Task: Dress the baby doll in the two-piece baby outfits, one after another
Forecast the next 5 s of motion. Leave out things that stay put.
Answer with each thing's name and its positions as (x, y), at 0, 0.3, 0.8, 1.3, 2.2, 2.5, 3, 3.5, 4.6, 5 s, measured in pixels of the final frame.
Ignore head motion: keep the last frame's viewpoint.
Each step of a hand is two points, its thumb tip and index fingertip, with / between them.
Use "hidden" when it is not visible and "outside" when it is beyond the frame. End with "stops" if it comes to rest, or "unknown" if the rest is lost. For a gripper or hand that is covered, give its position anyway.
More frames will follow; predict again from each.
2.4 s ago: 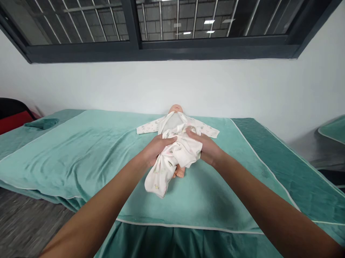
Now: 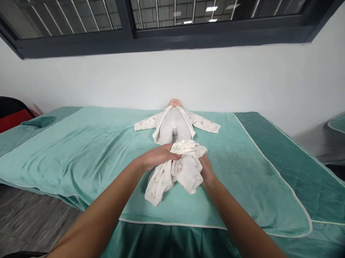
white printed baby pants: (177, 168) (177, 165) (178, 152) (173, 151) (171, 149) (171, 150) (171, 152) (170, 155) (175, 150) (171, 152)
left hand: (183, 157)/(188, 149) (184, 149)/(186, 142) (180, 135)/(178, 135) (172, 135)/(173, 132) (170, 135)/(172, 133) (166, 130)/(169, 131) (166, 132)/(170, 134) (166, 130)/(169, 135) (172, 140)/(173, 139) (166, 133)/(168, 134)
right hand: (190, 149)/(188, 148) (193, 148)/(188, 146) (191, 136)/(189, 136) (187, 140)/(186, 134) (179, 129)/(177, 127) (176, 127)/(172, 127) (170, 131)/(172, 133) (166, 137)/(167, 138) (170, 131)/(172, 130) (169, 148)/(165, 143)

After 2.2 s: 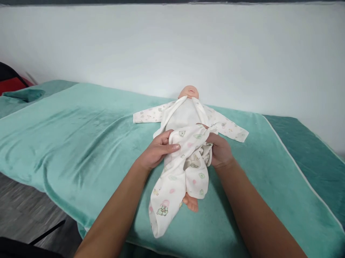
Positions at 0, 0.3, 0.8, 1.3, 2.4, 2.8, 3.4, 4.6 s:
white printed baby pants: (180, 166) (180, 168) (180, 171) (178, 175) (185, 168) (179, 172) (184, 166) (186, 201)
left hand: (181, 144)/(183, 139) (175, 135)/(179, 134) (176, 139)/(181, 138) (176, 135)/(178, 140) (183, 152)/(183, 147) (175, 139)/(178, 138) (178, 144)/(183, 139) (182, 208)/(178, 196)
right hand: (198, 137)/(194, 132) (192, 132)/(186, 130) (182, 138)/(184, 141) (176, 146)/(176, 147) (182, 137)/(185, 135) (177, 166)/(172, 154) (177, 144)/(173, 137) (186, 173)/(182, 175)

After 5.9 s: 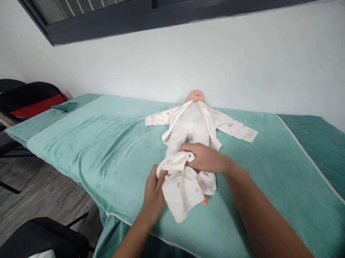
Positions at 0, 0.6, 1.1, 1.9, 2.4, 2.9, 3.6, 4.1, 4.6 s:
white printed baby pants: (183, 183) (175, 173) (177, 178) (180, 174) (179, 167) (177, 174) (180, 164) (181, 163) (185, 166)
left hand: (166, 168)/(167, 175) (168, 133)/(163, 147) (161, 155)/(160, 158) (166, 167)/(169, 169) (166, 140)/(165, 144) (160, 155)/(159, 162) (165, 148)/(164, 153) (161, 143)/(160, 149) (161, 138)/(165, 142)

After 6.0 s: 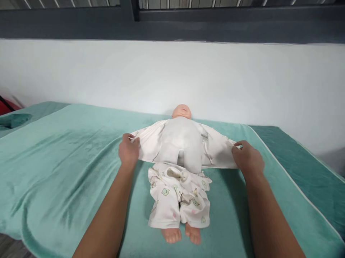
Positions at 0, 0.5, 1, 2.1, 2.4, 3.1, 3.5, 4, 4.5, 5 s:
white printed baby pants: (180, 195) (180, 195) (180, 195) (179, 195) (180, 195) (181, 198) (181, 188) (180, 186) (181, 181) (181, 182)
left hand: (138, 138)/(134, 138) (151, 140)/(152, 138) (160, 145)/(161, 145) (160, 164)/(155, 168) (160, 162)/(157, 166) (158, 176)/(157, 177) (154, 157)/(151, 157) (157, 152)/(153, 152) (161, 142)/(157, 139) (166, 154)/(165, 148)
right hand: (236, 149)/(235, 146) (204, 146)/(198, 135) unknown

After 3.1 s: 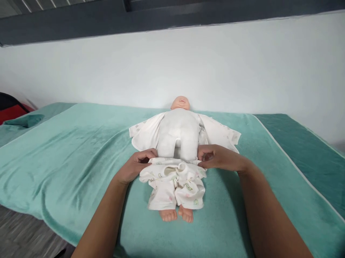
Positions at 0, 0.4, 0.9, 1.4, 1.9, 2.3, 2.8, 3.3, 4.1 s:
white printed baby pants: (176, 183) (175, 172) (176, 171) (178, 167) (178, 168) (178, 168) (178, 167) (178, 167) (180, 169)
left hand: (155, 164)/(154, 165) (151, 146)/(149, 147) (154, 142)/(151, 142) (159, 133)/(155, 130) (163, 144)/(163, 139) (166, 148)/(167, 141) (165, 144)/(168, 138) (162, 142)/(164, 139) (159, 138)/(161, 139)
right hand: (198, 166)/(202, 163) (199, 141)/(205, 144) (197, 134)/(202, 138) (198, 131)/(203, 135) (193, 152)/(195, 146) (190, 152)/(189, 148) (191, 141)/(192, 140) (189, 140)/(189, 138) (194, 140)/(193, 135)

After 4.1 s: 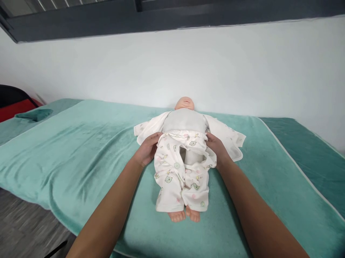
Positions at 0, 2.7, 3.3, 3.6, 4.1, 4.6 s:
left hand: (164, 136)/(165, 138) (176, 138)/(176, 135) (172, 133)/(171, 134) (169, 130)/(168, 127) (173, 131)/(169, 132) (171, 118)/(169, 118)
right hand: (199, 140)/(198, 135) (199, 136)/(199, 137) (200, 139)/(204, 134) (205, 135)/(208, 132) (198, 136)/(204, 137) (196, 119)/(200, 123)

